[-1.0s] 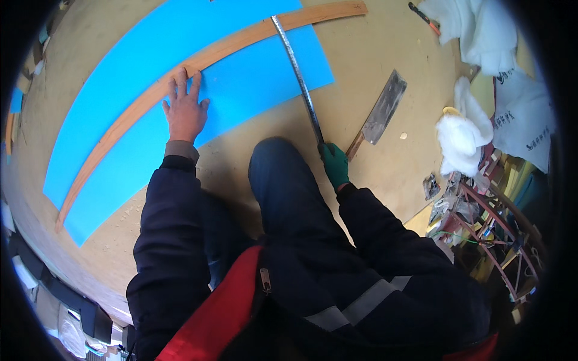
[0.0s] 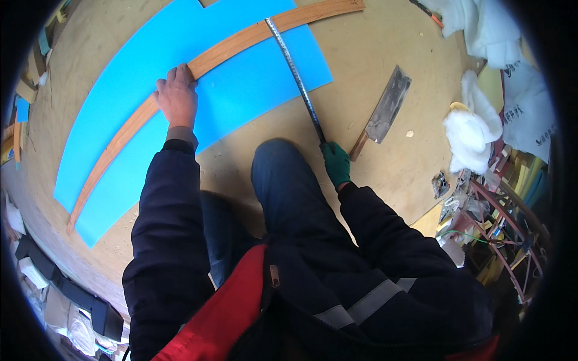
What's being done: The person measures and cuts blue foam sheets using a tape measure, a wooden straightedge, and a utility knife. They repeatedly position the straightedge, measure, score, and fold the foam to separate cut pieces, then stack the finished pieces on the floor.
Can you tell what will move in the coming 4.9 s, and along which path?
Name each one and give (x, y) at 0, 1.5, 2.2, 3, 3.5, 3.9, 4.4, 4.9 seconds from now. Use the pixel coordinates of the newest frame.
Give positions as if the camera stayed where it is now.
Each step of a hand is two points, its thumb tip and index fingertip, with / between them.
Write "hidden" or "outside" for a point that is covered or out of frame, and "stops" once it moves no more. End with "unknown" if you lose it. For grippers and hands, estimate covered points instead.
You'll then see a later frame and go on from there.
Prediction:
tape measure: (324, 144) (165, 197) (138, 252) (142, 247) (141, 248) (147, 250) (191, 245) (191, 245)
long wooden straightedge: (194, 69) (123, 136) (139, 121) (140, 112) (141, 113) (171, 102) stops
left hand: (191, 84)/(183, 65) (151, 191)/(162, 183) (140, 238)/(147, 237) (144, 236)/(150, 235) (143, 236)/(150, 236) (158, 244)/(153, 243) (188, 245)/(195, 251) (155, 224)/(156, 226)
right hand: (325, 146)/(324, 149) (207, 169)/(187, 167) (279, 29)/(304, 13) (291, 21)/(310, 14) (289, 22)/(309, 15) (290, 30)/(298, 23) (360, 105)/(379, 101) (363, 144)/(367, 146)

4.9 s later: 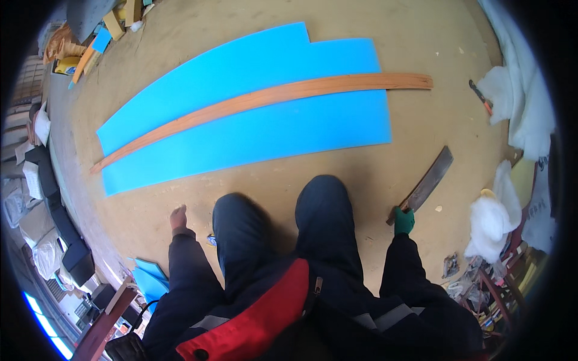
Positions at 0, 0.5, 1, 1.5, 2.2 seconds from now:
broad knife with wooden handle: (424, 185) (444, 192) (451, 129) (186, 31) (101, 158)
left hand: (183, 205)/(182, 208) (168, 175)/(159, 177) (154, 147)/(139, 149) (159, 135)/(137, 143) (158, 136)/(137, 144)
right hand: (396, 207)/(399, 210) (433, 209)/(430, 211) (442, 166)/(442, 169) (214, 59)/(220, 53) (115, 151)/(120, 145)

